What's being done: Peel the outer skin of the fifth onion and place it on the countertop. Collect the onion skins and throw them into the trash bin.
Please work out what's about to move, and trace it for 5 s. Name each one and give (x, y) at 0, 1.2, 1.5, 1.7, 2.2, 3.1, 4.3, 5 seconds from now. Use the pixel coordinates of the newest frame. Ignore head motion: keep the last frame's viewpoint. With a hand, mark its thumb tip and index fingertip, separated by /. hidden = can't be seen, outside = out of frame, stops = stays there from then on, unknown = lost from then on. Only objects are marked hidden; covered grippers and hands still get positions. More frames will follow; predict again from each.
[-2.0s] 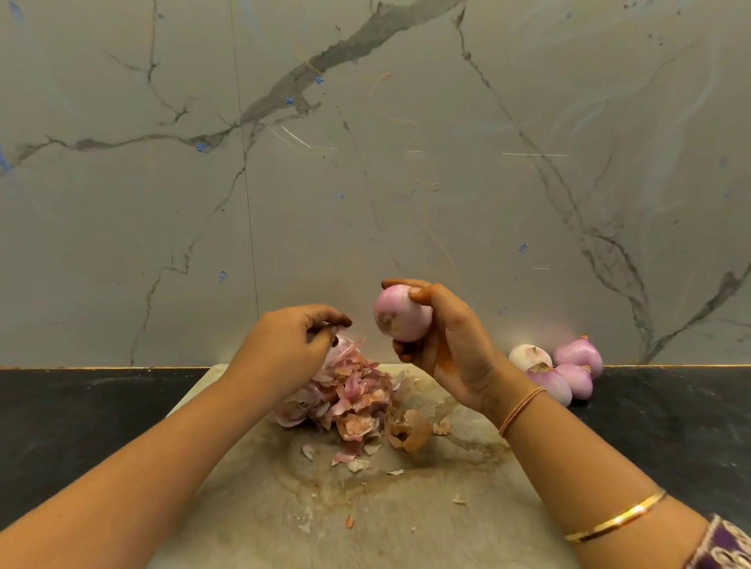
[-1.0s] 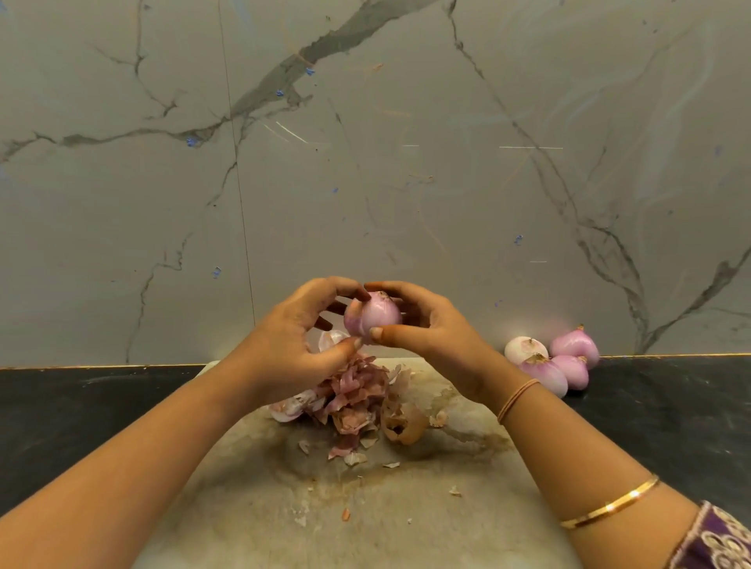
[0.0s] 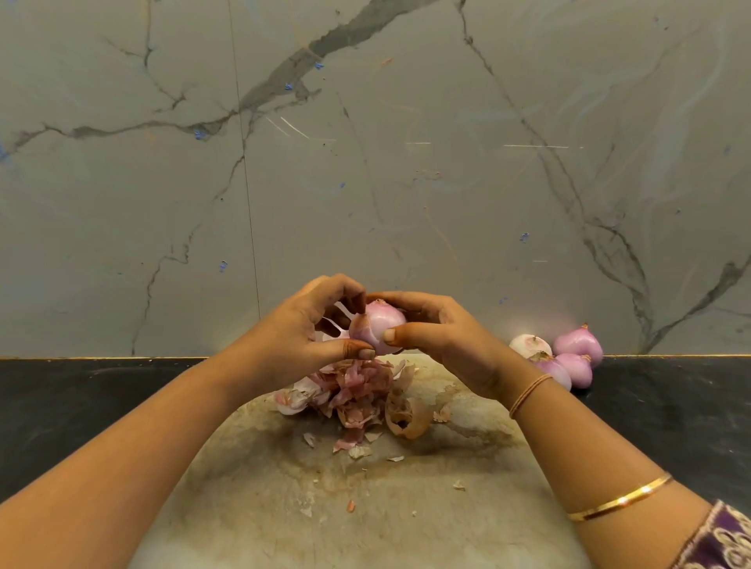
large pink onion: (381, 326) (406, 305) (426, 296) (420, 297) (399, 308) (600, 390) (614, 399) (614, 399)
pile of onion skins: (352, 394) (352, 394) (352, 394) (352, 394) (352, 394) (352, 394) (350, 386) (345, 409)
pink piece of onion peel: hidden (375, 312) (356, 333) (348, 346) (340, 347) (353, 340) hidden hidden
left hand: (374, 350)/(377, 306) (351, 305)/(369, 303) (348, 309)/(350, 316) (348, 327)/(354, 326) (351, 322)/(347, 317) (391, 337)/(379, 322) (322, 323)/(339, 318) (327, 325)/(334, 346)
right hand: (384, 335)/(360, 301) (416, 278)/(385, 301) (446, 277)/(404, 301) (433, 275)/(402, 295) (381, 325)/(398, 276) (583, 378)/(602, 372) (350, 326)/(355, 341) (375, 333)/(395, 347)

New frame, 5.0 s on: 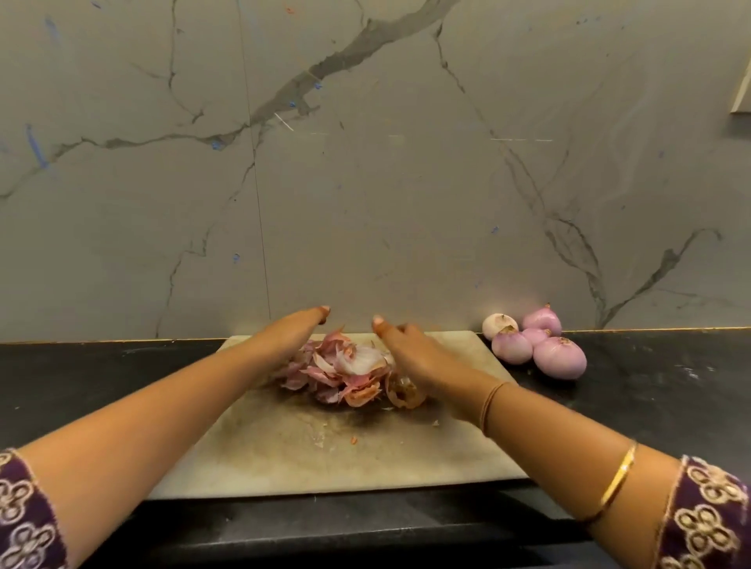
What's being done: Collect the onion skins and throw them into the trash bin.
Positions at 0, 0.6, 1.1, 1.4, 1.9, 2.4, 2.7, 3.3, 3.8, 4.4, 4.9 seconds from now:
pile of onion skins: (346, 373) (330, 353) (234, 326) outside hidden outside outside outside hidden hidden hidden
left hand: (329, 307)/(334, 325) (332, 321)/(340, 329) (244, 284)/(260, 280) outside/(10, 322) outside outside outside outside outside (304, 442)/(275, 370) (259, 378)/(256, 357)
right hand: (370, 311)/(387, 325) (339, 314)/(326, 318) (250, 291)/(223, 298) (13, 341)/outside outside outside outside outside outside (358, 344)/(373, 335) (306, 405)/(289, 389)

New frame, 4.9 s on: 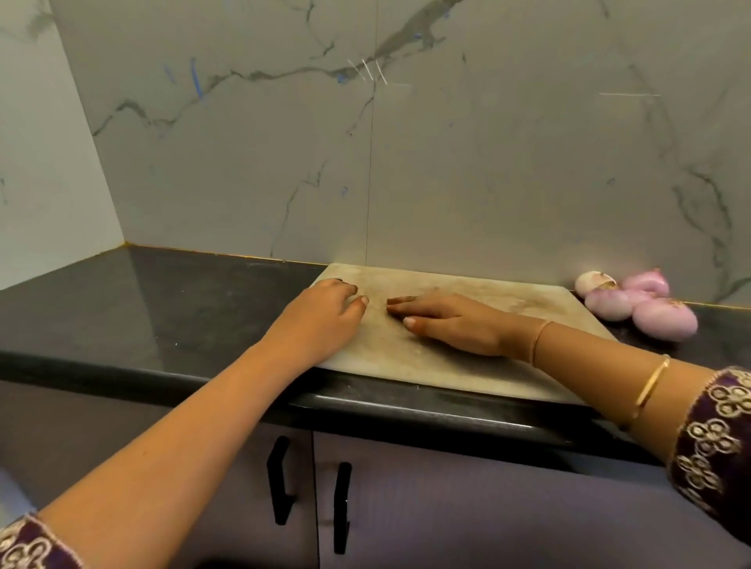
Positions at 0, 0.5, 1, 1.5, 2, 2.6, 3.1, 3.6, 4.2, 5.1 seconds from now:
small onion skin scraps: (412, 335) (412, 335) hidden hidden hidden (404, 439) (406, 446) (403, 439) (405, 445) (405, 449)
left hand: (366, 293)/(360, 278) (337, 273)/(345, 256) (279, 343)/(295, 334) (427, 448)/(486, 478) (431, 433)/(477, 433) (410, 413)/(484, 453) (437, 429)/(496, 443) (433, 426)/(485, 427) stops
right hand: (405, 322)/(387, 309) (422, 330)/(393, 315) (374, 336)/(363, 317) (375, 358)/(356, 341) (394, 442)/(372, 397) (496, 309)/(490, 298) (404, 414)/(374, 373) (447, 437)/(407, 387) (427, 442)/(371, 412) (410, 417)/(382, 377)

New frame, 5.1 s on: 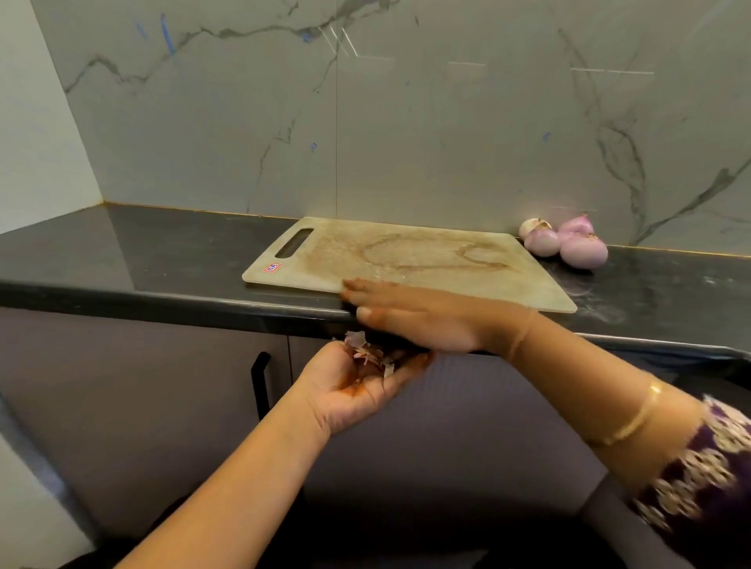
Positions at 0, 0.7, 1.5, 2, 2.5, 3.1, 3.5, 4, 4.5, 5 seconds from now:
large pink onion: (583, 251) (583, 251) (583, 251) (583, 251) (583, 251) (583, 251) (583, 251) (583, 242) (524, 220) (425, 224)
pale purple onion: (542, 242) (542, 242) (542, 242) (542, 242) (542, 242) (542, 242) (542, 242) (549, 239) (460, 212) (393, 221)
left hand: (385, 325)/(428, 327) (372, 335)/(410, 331) (137, 445)/(162, 418) outside outside (370, 181)/(378, 160) (530, 236)/(524, 210) (556, 245)/(555, 227) (467, 222)/(460, 196) (402, 226)/(399, 202)
right hand: (366, 312)/(346, 291) (339, 311)/(324, 288) (100, 455)/(64, 458) outside (25, 442)/(12, 456) (385, 198)/(380, 179) (554, 234)/(575, 210) (554, 242)/(573, 230) (494, 219)/(512, 204) (410, 224)/(419, 206)

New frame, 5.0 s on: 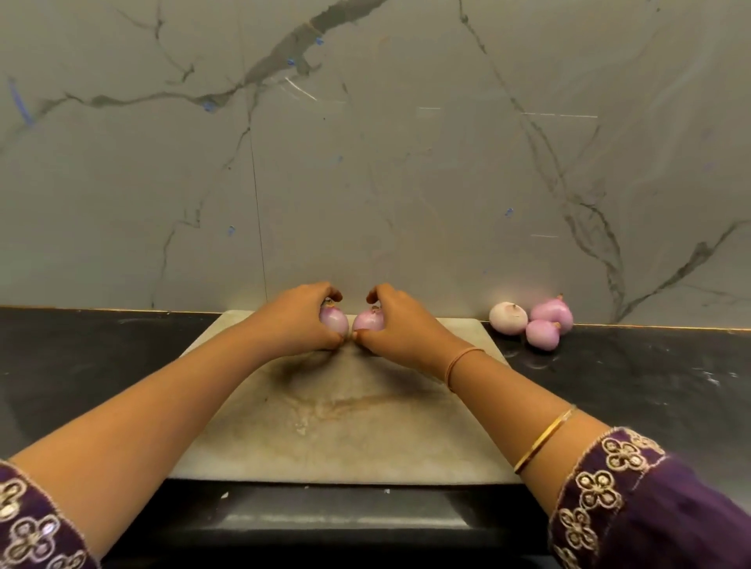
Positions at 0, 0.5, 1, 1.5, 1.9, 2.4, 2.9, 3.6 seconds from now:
whitish onion: (508, 317) (508, 317) (508, 317) (483, 306) (315, 338) (314, 349) stops
small pink onion: (542, 334) (538, 331) (535, 328) (523, 305) (384, 342) (371, 352) stops
pink onion with pointed tip: (552, 313) (552, 313) (552, 313) (552, 313) (552, 313) (552, 313) (538, 304) (517, 290)
left hand: (343, 328)/(341, 293) (416, 304)/(420, 251) (519, 328)/(506, 299) (496, 315)/(483, 293) (332, 352)/(328, 318) (333, 367)/(316, 315) (315, 301)/(298, 291) (310, 297)/(298, 301)
right hand: (353, 326)/(365, 297) (476, 294)/(494, 282) (529, 324)/(540, 323) (515, 310)/(525, 297) (375, 340)/(379, 321) (360, 367)/(358, 326) (503, 319)/(530, 294) (502, 292)/(521, 279)

